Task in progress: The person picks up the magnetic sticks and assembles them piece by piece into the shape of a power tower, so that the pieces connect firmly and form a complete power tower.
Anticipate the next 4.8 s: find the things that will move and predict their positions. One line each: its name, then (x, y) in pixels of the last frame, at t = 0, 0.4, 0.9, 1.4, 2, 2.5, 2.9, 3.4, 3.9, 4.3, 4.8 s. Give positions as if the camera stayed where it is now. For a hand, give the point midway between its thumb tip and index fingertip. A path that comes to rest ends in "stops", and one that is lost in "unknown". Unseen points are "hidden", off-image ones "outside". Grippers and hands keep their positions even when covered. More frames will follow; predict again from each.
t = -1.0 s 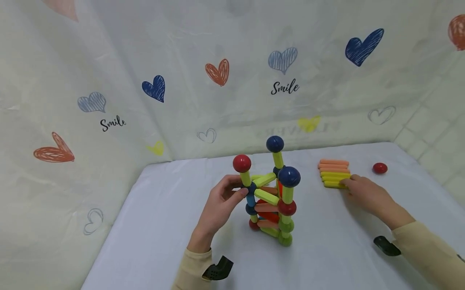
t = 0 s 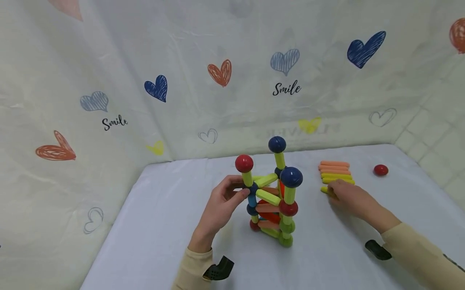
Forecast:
magnetic stick and ball tower: (271, 202) (271, 202) (271, 202) (271, 202) (271, 201) (271, 202) (271, 202) (271, 202) (271, 202) (271, 203) (280, 198)
long yellow magnetic stick: (329, 191) (331, 195) (307, 184) (290, 163) (283, 166) (282, 166) stops
long yellow magnetic stick: (338, 180) (338, 180) (338, 180) (338, 180) (338, 180) (338, 180) (334, 181) (331, 193) (319, 208) (303, 227) (316, 209)
right hand: (336, 199) (340, 200) (311, 180) (295, 170) (291, 171) (336, 166) (348, 183) (344, 198) (326, 210) (305, 227) (317, 210)

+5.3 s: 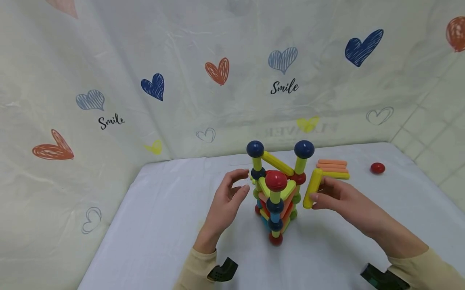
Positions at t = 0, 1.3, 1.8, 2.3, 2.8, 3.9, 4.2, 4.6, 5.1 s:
long yellow magnetic stick: (278, 164) (276, 165) (276, 165) (271, 167) (261, 175) (265, 182) (264, 186) stops
long yellow magnetic stick: (313, 188) (296, 171) (296, 170) (290, 164) (278, 163) (274, 166) (271, 168) stops
long yellow magnetic stick: (335, 175) (335, 175) (335, 175) (335, 175) (335, 175) (330, 196) (324, 203) (302, 186) (293, 173)
left hand: (255, 180) (257, 181) (258, 181) (257, 185) (270, 207) (257, 181) (257, 185) stops
right hand: (315, 191) (298, 185) (296, 247) (291, 245) (299, 219) (338, 200) (325, 200) (306, 180) (297, 178)

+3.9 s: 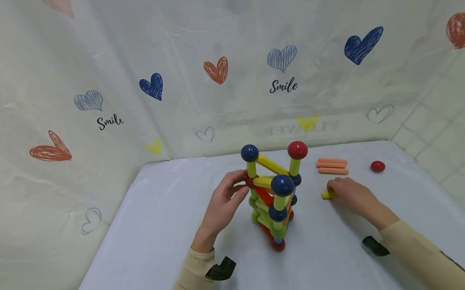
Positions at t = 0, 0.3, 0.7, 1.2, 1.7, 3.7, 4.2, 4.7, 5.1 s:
long yellow magnetic stick: (329, 195) (324, 203) (301, 186) (291, 173) (288, 171) stops
right hand: (338, 199) (325, 199) (305, 179) (296, 177) (295, 181) unknown

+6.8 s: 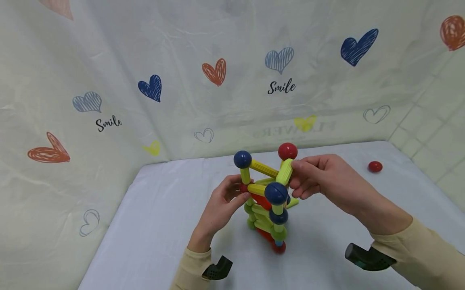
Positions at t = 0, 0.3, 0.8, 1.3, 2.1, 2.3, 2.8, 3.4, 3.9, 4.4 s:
short lime green magnetic stick: (293, 203) (293, 203) (293, 203) (293, 203) (296, 167) (288, 140) (266, 145) (266, 154) stops
right hand: (295, 175) (293, 182) (295, 179) (297, 192) (299, 164) (294, 139) (270, 139) (269, 149) (269, 148) (291, 173)

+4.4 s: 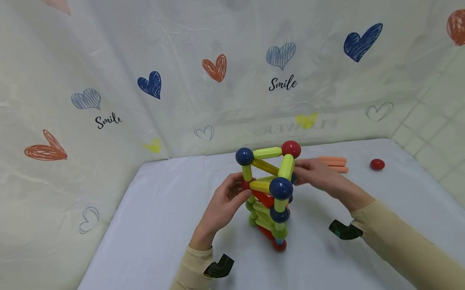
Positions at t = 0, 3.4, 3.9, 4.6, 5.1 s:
magnetic stick and ball tower: (270, 203) (253, 206) (226, 200) (199, 190) (210, 193)
long yellow magnetic stick: (260, 186) (258, 198) (235, 173) (197, 158) (215, 159)
long yellow magnetic stick: (266, 167) hidden (211, 192) (181, 177) (203, 183)
long yellow magnetic stick: hidden (247, 176) (218, 173) hidden hidden
short lime green magnetic stick: (286, 167) (249, 164) (213, 159) (173, 150) (194, 154)
short lime green magnetic stick: (267, 152) (229, 179) (208, 178) (171, 163) (197, 170)
left hand: (257, 184) (242, 185) (215, 188) (185, 182) (202, 188)

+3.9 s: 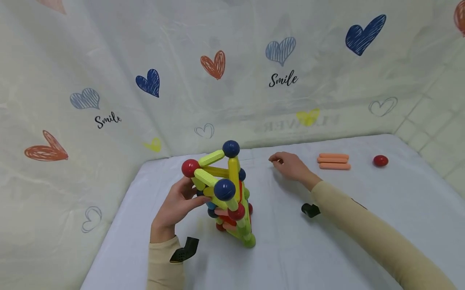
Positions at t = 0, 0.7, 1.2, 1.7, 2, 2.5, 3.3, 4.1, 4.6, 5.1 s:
magnetic stick and ball tower: (225, 199) (198, 189) (209, 192) (211, 192) (214, 193) (217, 192) (224, 196) (234, 199) stops
long yellow magnetic stick: (234, 172) (196, 157) (214, 157) (214, 157) (211, 159) (214, 157) (227, 161) (242, 164) (247, 164) (247, 164)
long yellow magnetic stick: (209, 192) (180, 177) (201, 183) (203, 182) (207, 185) (210, 184) (215, 188) (226, 188) (230, 189) (230, 189)
long yellow magnetic stick: (217, 172) hidden hidden hidden hidden (210, 176) (216, 169) (229, 169) stops
short lime green magnetic stick: (211, 158) (171, 149) (193, 152) (194, 153) (193, 157) (196, 155) (207, 157) (222, 156) (227, 156) (227, 156)
short lime green magnetic stick: (206, 177) (169, 162) (196, 169) (198, 169) (201, 171) (204, 171) (212, 174) (223, 175) (229, 175) (228, 175)
orange magnetic stick: (335, 166) (335, 166) (335, 166) (335, 166) (335, 166) (335, 166) (323, 168) (252, 137) (212, 137) (211, 137)
left hand: (214, 187) (184, 181) (201, 187) (204, 188) (208, 192) (210, 188) (215, 194) (226, 191) stops
right hand: (278, 162) (294, 172) (295, 175) (296, 177) (296, 177) (319, 166) (338, 165) (266, 132) (231, 131) (239, 133)

